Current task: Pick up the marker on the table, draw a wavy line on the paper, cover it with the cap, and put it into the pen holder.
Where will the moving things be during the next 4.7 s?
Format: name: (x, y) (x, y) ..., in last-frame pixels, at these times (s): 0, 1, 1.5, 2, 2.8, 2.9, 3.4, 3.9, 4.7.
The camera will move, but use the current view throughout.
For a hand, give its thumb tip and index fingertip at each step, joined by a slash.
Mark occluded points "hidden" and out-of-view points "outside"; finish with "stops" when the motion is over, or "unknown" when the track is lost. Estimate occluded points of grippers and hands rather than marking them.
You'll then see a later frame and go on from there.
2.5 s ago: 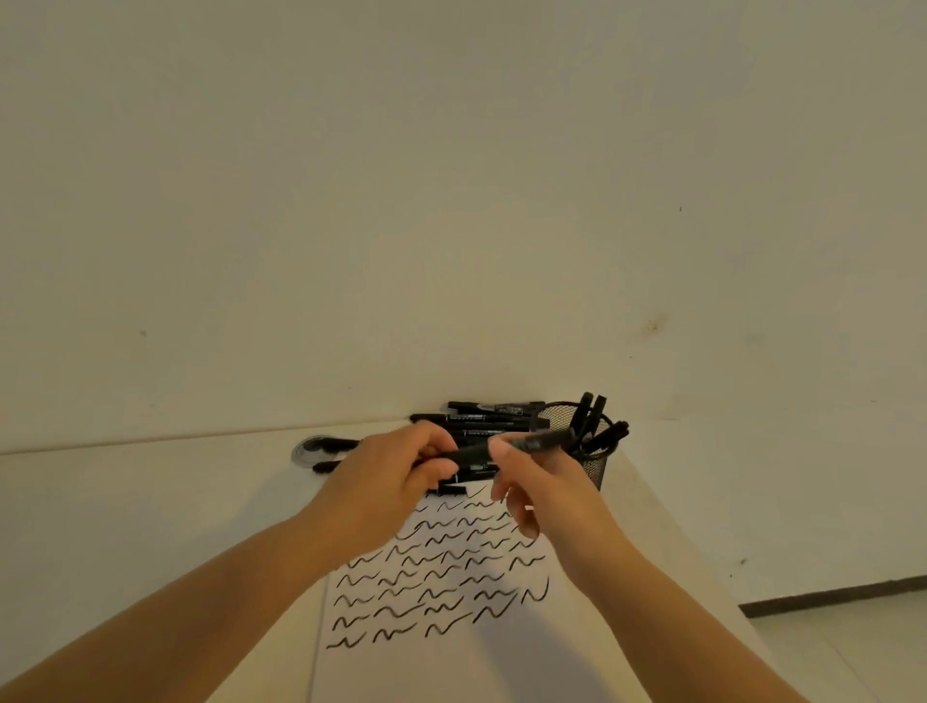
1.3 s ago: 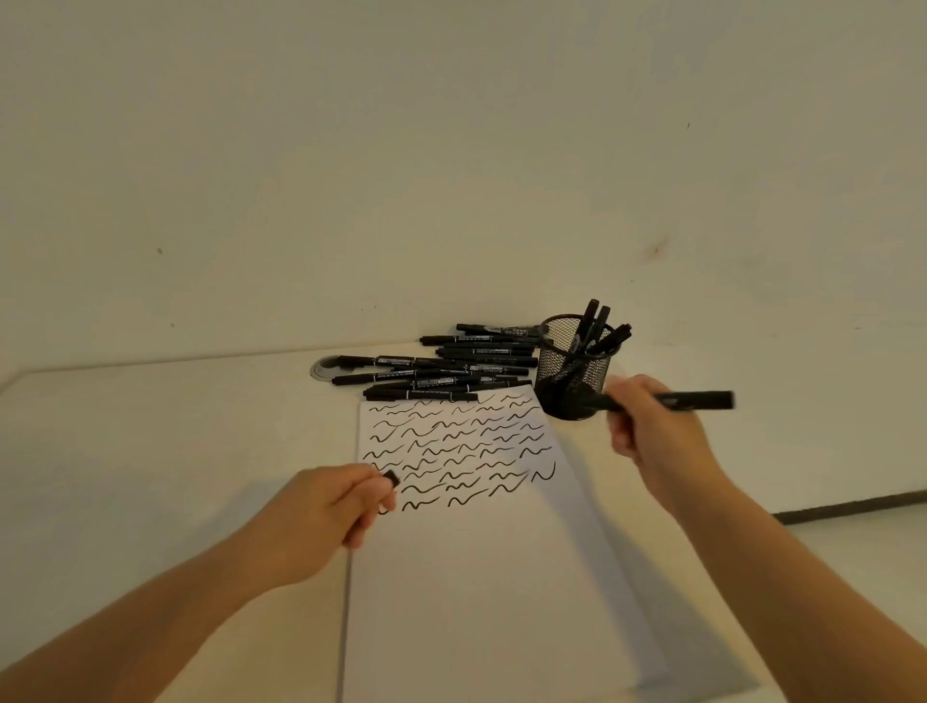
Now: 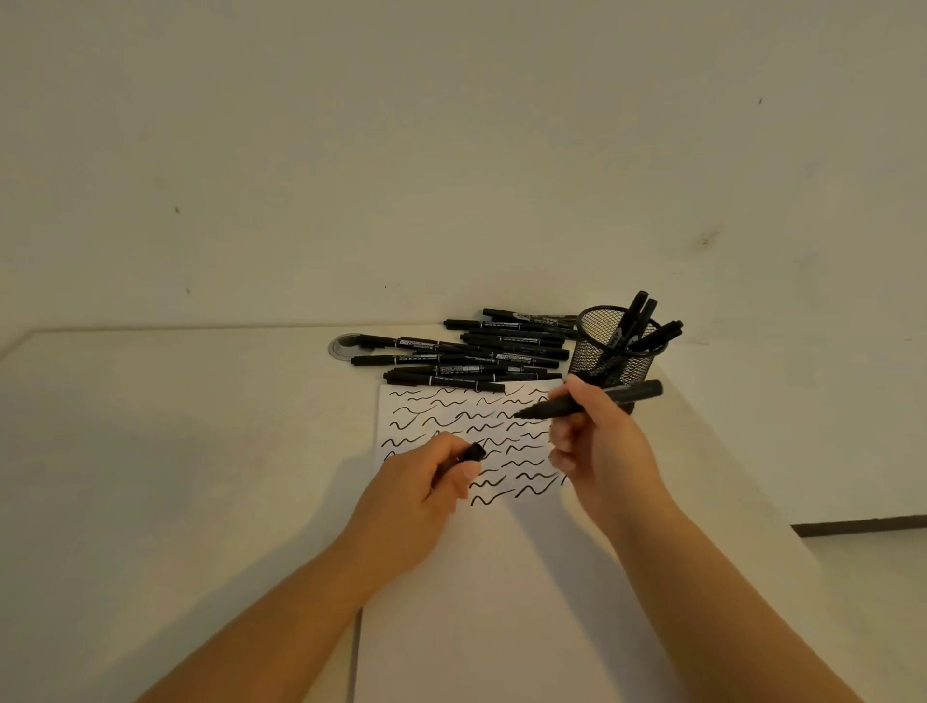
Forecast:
black marker: (591, 400) (565, 454) (559, 448) (527, 378) (626, 297) (618, 307) (614, 317) hidden hidden
black marker: (514, 339) (514, 339) (514, 339) (514, 339) (514, 339) (514, 339) (533, 350) (519, 311) (478, 474)
left hand: (477, 460)/(483, 473) (495, 469)/(486, 486) (490, 466)/(504, 505) (511, 351)/(494, 368) (468, 307)/(475, 310) (473, 324)/(479, 325) (500, 348)/(494, 339) (480, 315)/(473, 311) (407, 508)/(390, 513)
right hand: (560, 382)/(548, 398) (520, 432)/(534, 466) (504, 430)/(518, 466) (512, 387)/(520, 371) (611, 299)/(613, 253) (604, 303)/(602, 269) (602, 308)/(596, 279) (604, 316)/(593, 303) (442, 445)/(424, 484)

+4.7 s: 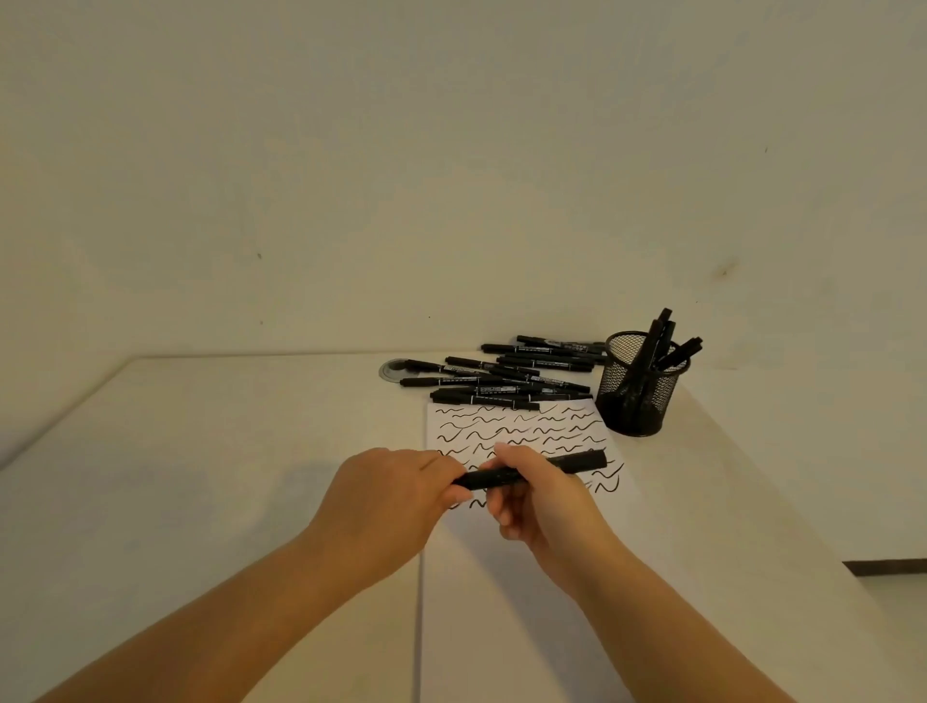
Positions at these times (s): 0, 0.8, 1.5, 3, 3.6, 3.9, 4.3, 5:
black marker: (524, 470) (583, 430) (492, 491) (511, 474) (517, 468) (509, 460) (498, 439) (668, 305)
black marker cap: hidden (375, 454) (430, 457) (449, 490) hidden hidden hidden hidden
left hand: (462, 500)/(447, 504) (368, 451)/(383, 486) (431, 456)/(448, 471) (464, 488)/(465, 494) (463, 487)/(464, 517) (463, 481)/(478, 496) (477, 435)/(477, 438) (519, 309)/(528, 304)
right hand: (491, 447)/(478, 478) (539, 419)/(531, 437) (455, 502)/(461, 508) (505, 463)/(501, 477) (494, 458)/(499, 478) (495, 449)/(494, 473) (490, 452)/(492, 433) (661, 286)/(666, 273)

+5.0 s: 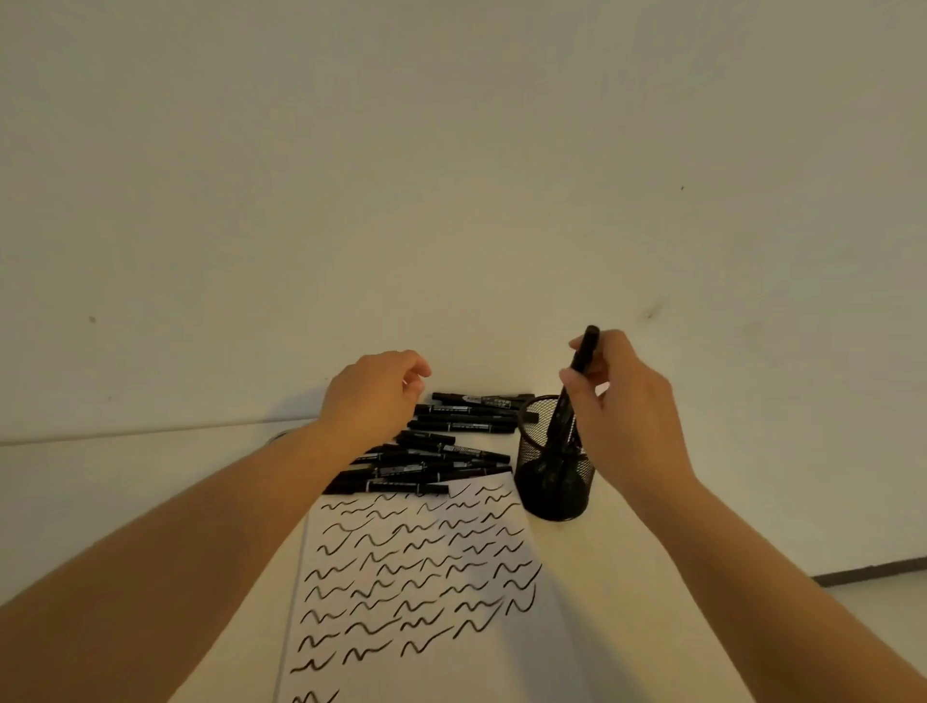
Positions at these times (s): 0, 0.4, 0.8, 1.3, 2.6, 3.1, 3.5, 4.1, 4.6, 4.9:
black marker: (574, 384) (569, 399) (564, 418) hidden hidden hidden hidden hidden hidden hidden
black marker with white lettering: (478, 400) (486, 400) (489, 400) (475, 374) (435, 616) (430, 630) (472, 602) (412, 639) (407, 649) (407, 650)
black marker cap: hidden hidden hidden hidden (308, 605) (298, 616) (302, 626) (324, 670) hidden hidden
left hand: (417, 376)/(429, 368) (438, 394)/(449, 384) (457, 402)/(453, 392) (437, 382)/(436, 382) (308, 607)/(320, 635) (301, 609)/(312, 662) (312, 627)/(318, 646) (344, 679)/(351, 669) (329, 687)/(336, 687) (328, 693)/outside
right hand: (566, 361)/(571, 343) (551, 400)/(562, 354) (545, 418)/(548, 396) (494, 438)/(491, 429) (396, 604)/(388, 634) (387, 627)/(387, 661) (430, 589)/(421, 606) (400, 621)/(386, 647) (382, 652)/(384, 664) (374, 654)/(382, 660)

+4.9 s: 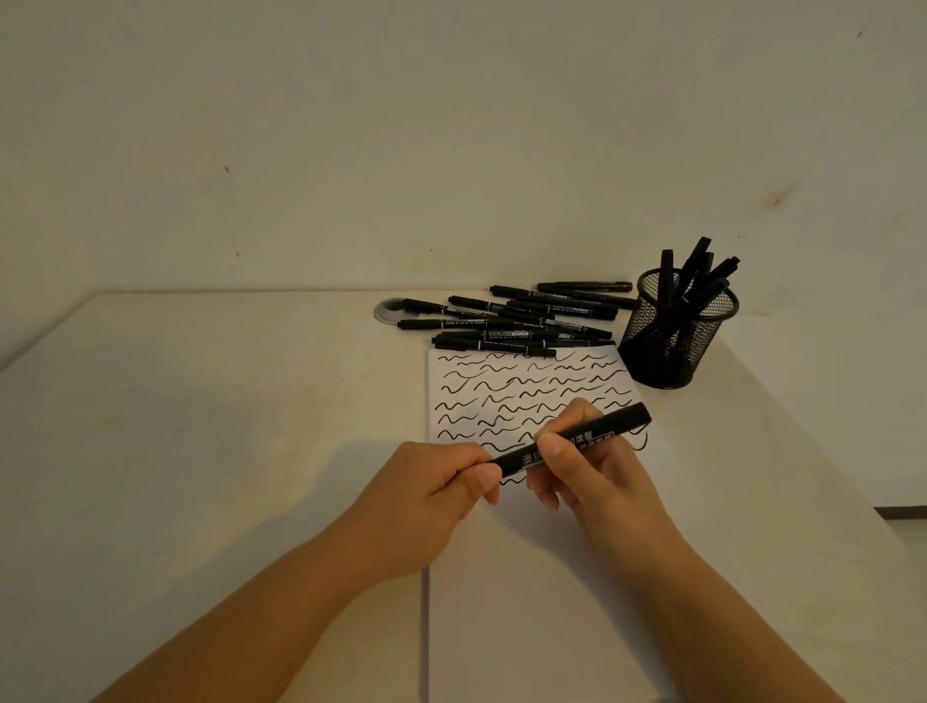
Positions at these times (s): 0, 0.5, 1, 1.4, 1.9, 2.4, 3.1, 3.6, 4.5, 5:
black marker with white lettering: (562, 442) (545, 372) (707, 221) (710, 238) (707, 260) (714, 274) hidden hidden hidden hidden
slim black marker: (546, 296) (546, 296) (546, 296) (546, 296) (546, 296) (552, 307) (525, 298) (576, 354) (618, 438) (663, 436)
left hand: (495, 466)/(499, 506) (528, 372)/(530, 368) (602, 206)/(614, 183) (532, 253)/(536, 255) (543, 293)/(540, 289) (528, 304)/(525, 300) (495, 280)/(504, 275) (538, 363)/(553, 378) (479, 427)/(493, 454) (483, 431)/(498, 452)
right hand: (539, 437)/(538, 449) (555, 390)/(569, 394) (685, 214)/(693, 199) (700, 226)/(715, 196) (700, 244)/(698, 219) (695, 243)/(684, 266) (651, 278)/(634, 284) (562, 329)/(533, 351) (573, 445)/(576, 458) (607, 426)/(610, 439)

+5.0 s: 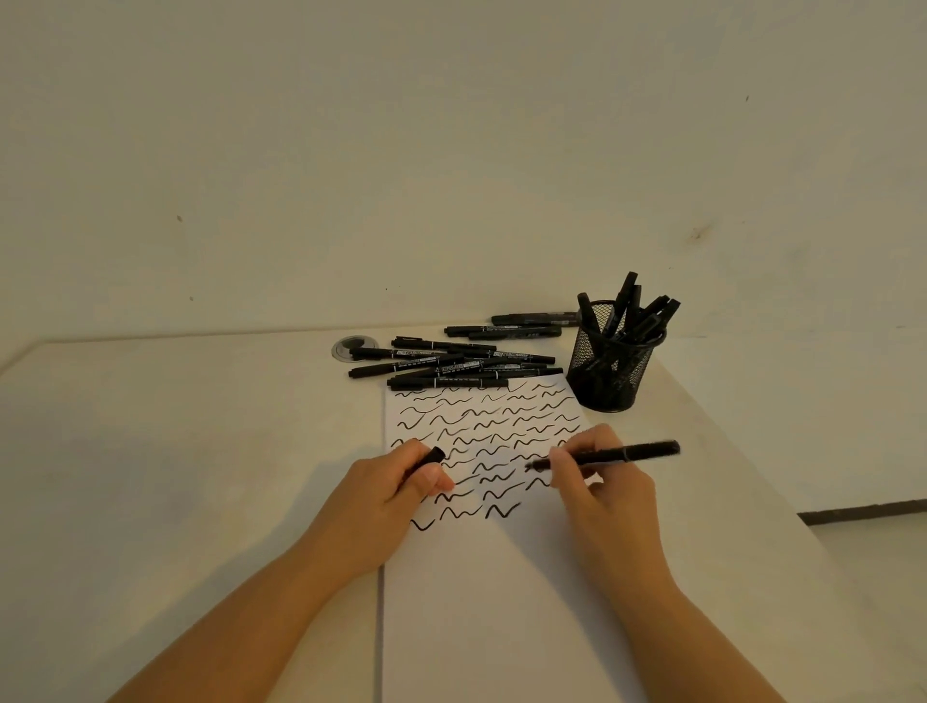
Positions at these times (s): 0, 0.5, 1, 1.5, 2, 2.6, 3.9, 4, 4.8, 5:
slim black marker: (604, 457) (579, 459) (538, 478) (528, 461) (503, 390) (643, 262) hidden hidden hidden hidden
thick black marker: (514, 335) (514, 335) (514, 335) (514, 335) (514, 335) (514, 335) (545, 255) (571, 266) (595, 444) (762, 415)
black marker cap: (430, 458) (456, 490) hidden hidden hidden hidden hidden hidden hidden hidden
left hand: (436, 463)/(451, 483) (471, 501)/(475, 510) (489, 511)/(487, 532) (481, 485)/(484, 503) (515, 386)/(503, 381) (476, 290)/(481, 295) (504, 283)/(508, 285) (514, 298)/(522, 300) (522, 472)/(505, 487) (374, 413)/(385, 459)
right hand: (551, 451)/(554, 464) (557, 446)/(539, 466) (509, 479)/(515, 483) (496, 464)/(504, 474) (503, 399)/(503, 387) (633, 245)/(642, 222) (575, 287)/(568, 288) (551, 289)/(551, 291) (547, 425)/(545, 453) (701, 387)/(702, 412)

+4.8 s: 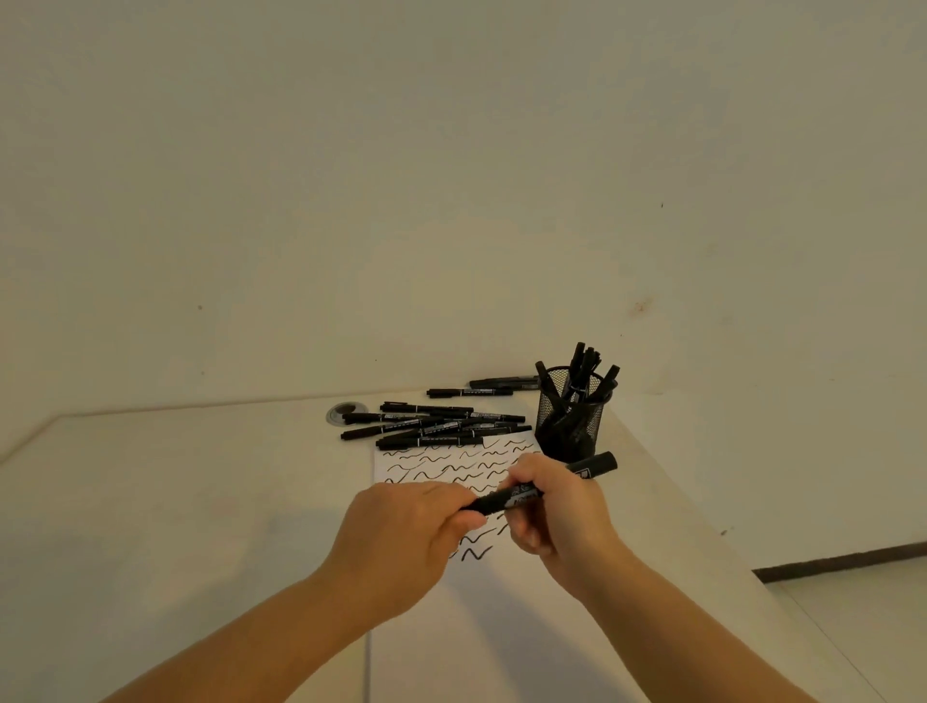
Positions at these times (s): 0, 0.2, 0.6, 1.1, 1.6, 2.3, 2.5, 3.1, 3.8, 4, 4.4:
thick black marker: (542, 484) (676, 458) (554, 493) (551, 504) (582, 489) (530, 514) (535, 515) (542, 514) (500, 453) (557, 367) (594, 342)
black marker cap: hidden (370, 478) (440, 500) (435, 503) (449, 513) hidden hidden hidden hidden hidden hidden
left hand: (483, 508)/(473, 524) (366, 467)/(375, 506) (440, 498)/(449, 519) (433, 502)/(448, 523) (457, 516)/(463, 526) (490, 543)/(489, 533) (489, 539)/(487, 542) (496, 537)/(496, 550) (497, 454)/(488, 466) (491, 364)/(489, 370) (454, 356)/(455, 358)
right hand: (508, 472)/(505, 494) (633, 437)/(632, 457) (525, 491)/(523, 507) (519, 507)/(522, 527) (546, 485)/(545, 488) (504, 522)/(507, 516) (509, 525)/(512, 524) (512, 525)/(514, 525) (500, 463)/(502, 449) (546, 377)/(552, 364) (581, 342)/(592, 313)

